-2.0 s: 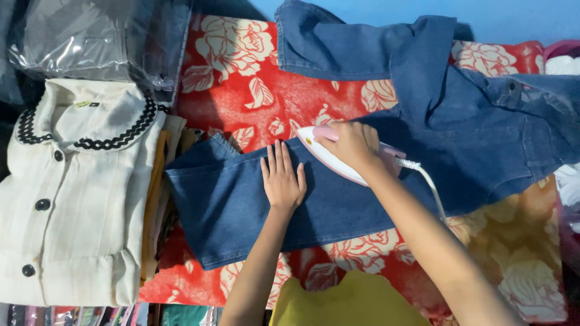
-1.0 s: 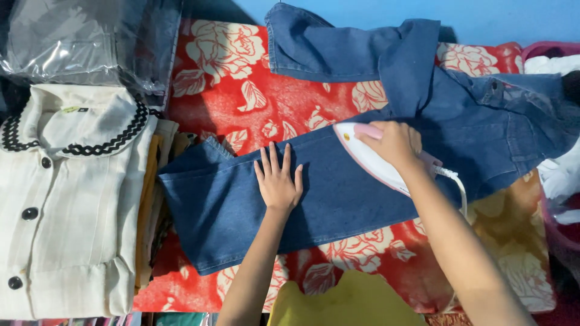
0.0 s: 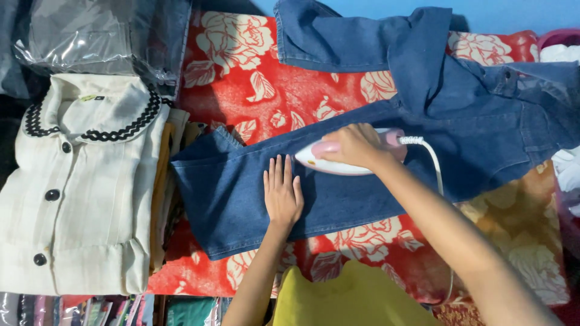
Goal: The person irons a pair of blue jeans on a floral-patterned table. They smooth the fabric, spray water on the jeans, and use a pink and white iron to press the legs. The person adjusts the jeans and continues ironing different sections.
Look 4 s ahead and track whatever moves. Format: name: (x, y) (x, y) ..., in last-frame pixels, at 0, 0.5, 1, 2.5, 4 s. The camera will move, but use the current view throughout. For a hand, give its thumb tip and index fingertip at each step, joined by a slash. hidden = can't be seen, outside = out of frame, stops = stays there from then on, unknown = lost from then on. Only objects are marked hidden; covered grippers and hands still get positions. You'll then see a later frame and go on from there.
pink and white iron: (352, 152) (361, 164) (370, 172) (389, 193) (379, 174)
left hand: (297, 178)/(286, 157) (295, 177)/(289, 159) (296, 179)/(290, 161) (306, 209)/(293, 185) (323, 194)/(306, 172)
right hand: (321, 156)/(324, 140) (332, 177)/(333, 158) (341, 178)/(343, 159) (356, 182)/(360, 177) (352, 144)/(361, 144)

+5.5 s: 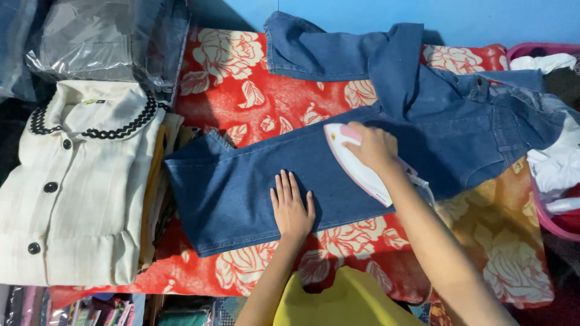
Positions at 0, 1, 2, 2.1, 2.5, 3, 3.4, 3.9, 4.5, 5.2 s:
pink and white iron: (367, 163) (331, 159) (376, 159) (376, 158) (361, 173) (362, 187) (358, 189) (369, 198) (436, 203) (422, 181)
left hand: (310, 194)/(291, 174) (309, 195)/(291, 176) (309, 196)/(290, 176) (309, 195)/(291, 176) (304, 193)/(289, 176) (296, 194)/(286, 177) (296, 196)/(286, 178) (291, 194)/(285, 176) (305, 187)/(292, 171) (360, 193)/(345, 167)
right hand: (347, 143)/(353, 123) (307, 153)/(305, 134) (356, 135)/(367, 119) (358, 132)/(369, 117) (340, 165)/(334, 150) (334, 187)/(330, 176) (329, 190)/(326, 177) (341, 199)/(337, 187) (418, 171)/(427, 164) (414, 152)/(421, 151)

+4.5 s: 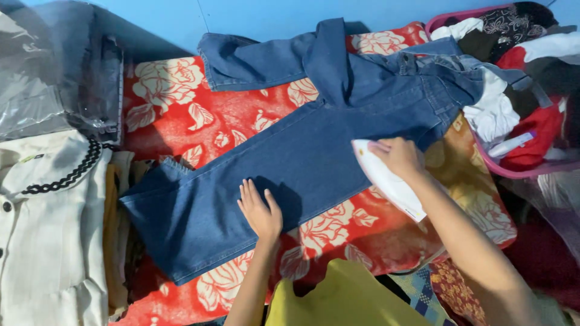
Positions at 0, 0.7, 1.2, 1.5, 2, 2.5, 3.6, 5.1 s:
pink and white iron: (391, 178) (376, 162) (366, 169) (362, 163) (353, 160) (382, 191) (316, 178) (369, 154)
left hand: (268, 193)/(252, 180) (321, 186)/(303, 165) (319, 185)/(303, 164) (320, 185)/(302, 165) (319, 184)/(302, 165) (314, 186)/(298, 167) (281, 191)/(265, 176) (278, 191)/(262, 176)
right hand: (369, 152)/(376, 144) (362, 136)/(369, 134) (349, 141)/(356, 135) (344, 143)/(347, 131) (329, 142)/(330, 128) (361, 175)/(364, 159) (300, 155)/(304, 141) (387, 121)/(406, 126)

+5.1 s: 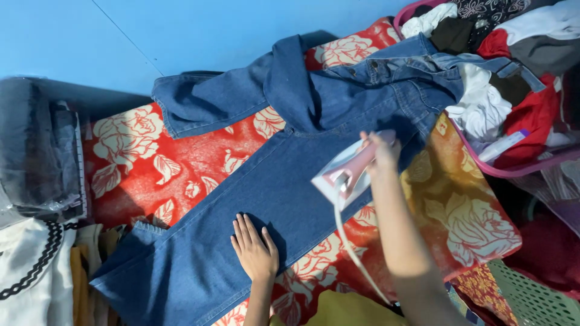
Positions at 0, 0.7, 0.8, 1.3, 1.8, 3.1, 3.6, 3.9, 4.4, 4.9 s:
pink and white iron: (355, 170) (360, 168) (347, 181) (352, 178) (350, 176) (313, 220) (343, 219) (384, 197) (349, 176) (343, 175)
right hand: (369, 134)/(390, 135) (376, 134)/(402, 135) (365, 144)/(392, 144) (367, 141)/(389, 138) (371, 138)/(391, 138) (297, 195)/(302, 171) (325, 198)/(323, 175) (372, 169)/(376, 154) (369, 133)/(376, 135) (364, 132)/(372, 135)

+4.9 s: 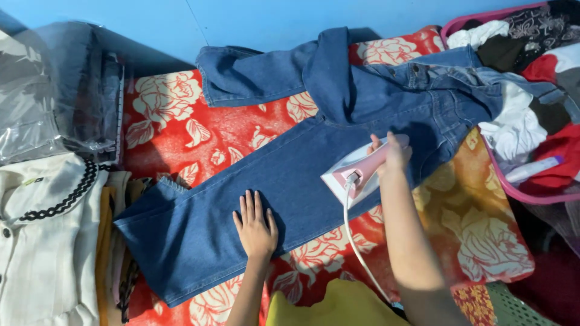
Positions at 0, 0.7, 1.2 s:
pink and white iron: (362, 171) (324, 200) (422, 244)
right hand: (392, 132)/(399, 137) (310, 164)/(318, 160) (407, 241)/(382, 211)

